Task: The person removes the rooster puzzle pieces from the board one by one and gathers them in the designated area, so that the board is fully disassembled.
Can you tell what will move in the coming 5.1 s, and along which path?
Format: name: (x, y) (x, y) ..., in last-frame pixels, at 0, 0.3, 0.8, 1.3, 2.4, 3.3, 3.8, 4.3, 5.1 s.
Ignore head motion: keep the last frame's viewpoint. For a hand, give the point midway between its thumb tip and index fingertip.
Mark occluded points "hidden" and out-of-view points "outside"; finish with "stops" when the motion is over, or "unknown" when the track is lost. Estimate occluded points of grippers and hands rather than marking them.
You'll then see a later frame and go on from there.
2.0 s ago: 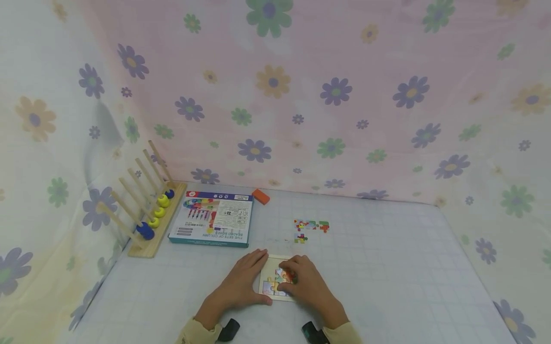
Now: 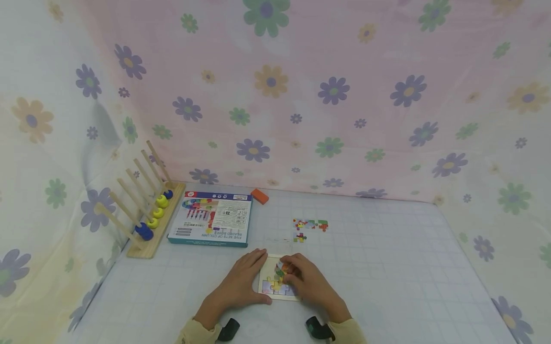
green multicolored puzzle piece: (281, 270) (285, 266) (310, 251) (313, 239) stops
right hand: (286, 270) (290, 264) (317, 249) (319, 238) (319, 236) (313, 253) (297, 276) (297, 281) (297, 281)

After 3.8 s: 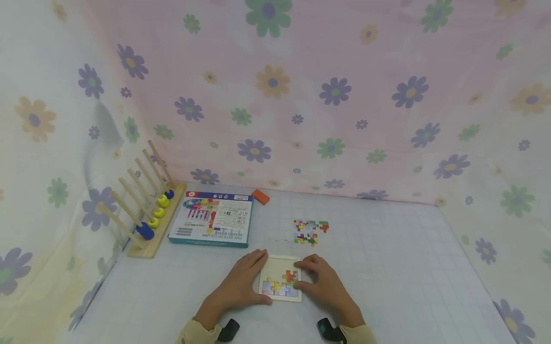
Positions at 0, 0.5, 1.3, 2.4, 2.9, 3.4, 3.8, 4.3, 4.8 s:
orange puzzle piece: (290, 276) (290, 276) (290, 277) (289, 275) (295, 268) (320, 253) (326, 240) stops
right hand: (298, 277) (297, 282) (298, 282) (296, 278) (304, 270) (328, 256) (334, 243) stops

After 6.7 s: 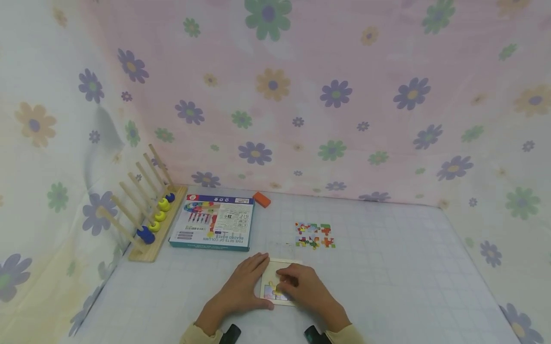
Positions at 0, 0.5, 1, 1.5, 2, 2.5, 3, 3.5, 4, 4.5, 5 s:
purple corner puzzle piece: (269, 291) (268, 291) (269, 290) (269, 289) (270, 290) (270, 289) (282, 274) (301, 257) stops
right hand: (281, 281) (270, 294) (272, 293) (272, 291) (272, 292) (272, 292) (285, 273) (305, 259) stops

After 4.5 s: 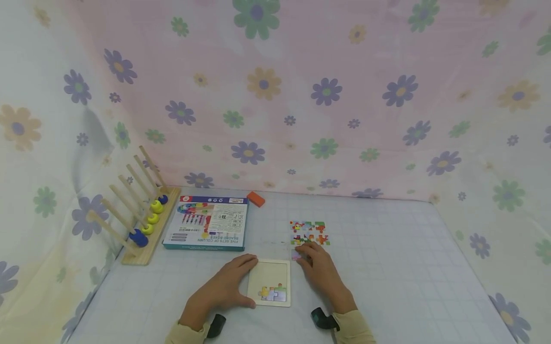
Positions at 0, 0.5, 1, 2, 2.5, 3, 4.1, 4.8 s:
yellow and purple puzzle piece: (267, 292) (267, 292) (267, 292) (264, 295) (264, 294) (265, 294) (283, 271) (310, 256)
right hand: (300, 256) (301, 255) (301, 256) (266, 298) (267, 297) (267, 297) (288, 271) (316, 258)

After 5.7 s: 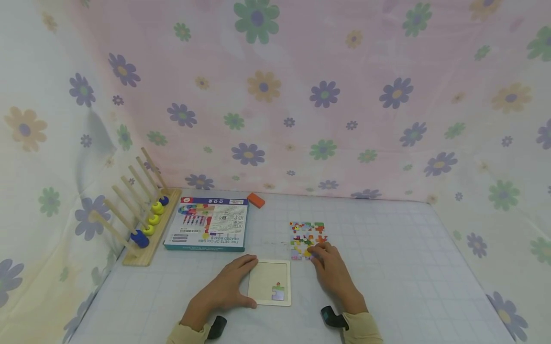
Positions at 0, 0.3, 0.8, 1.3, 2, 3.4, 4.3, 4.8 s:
green and purple puzzle piece: (278, 293) (278, 293) (278, 293) (278, 293) (278, 292) (279, 293) (296, 274) (325, 254)
right hand: (315, 256) (315, 256) (314, 255) (282, 283) (279, 295) (281, 297) (300, 276) (329, 257)

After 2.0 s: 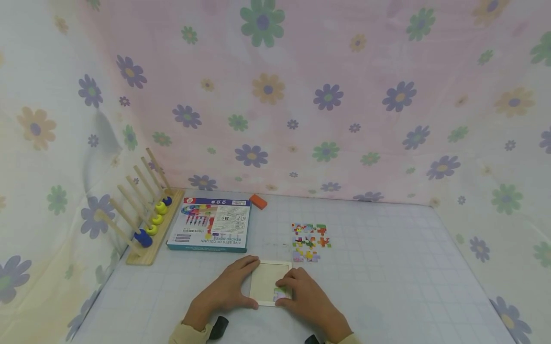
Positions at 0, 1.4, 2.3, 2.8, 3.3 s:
green and purple puzzle piece: (280, 293) (281, 294) (298, 275) (326, 255) (326, 256)
right hand: (281, 297) (283, 298) (301, 278) (331, 259) (331, 257)

